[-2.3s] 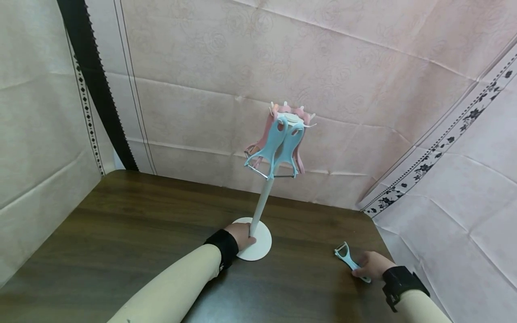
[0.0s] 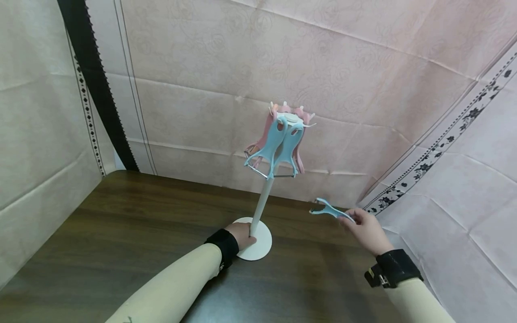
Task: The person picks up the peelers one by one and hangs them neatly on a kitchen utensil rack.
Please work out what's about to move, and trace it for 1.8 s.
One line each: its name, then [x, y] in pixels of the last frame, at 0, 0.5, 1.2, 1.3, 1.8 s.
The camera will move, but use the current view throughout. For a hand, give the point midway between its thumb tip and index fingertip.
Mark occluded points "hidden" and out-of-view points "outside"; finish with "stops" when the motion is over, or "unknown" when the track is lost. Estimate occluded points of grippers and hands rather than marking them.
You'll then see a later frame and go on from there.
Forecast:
light blue peeler: [330, 210] [329, 195] [325, 174] [324, 169] hidden
right hand: [340, 219] [343, 195] [337, 158] [336, 151] unknown

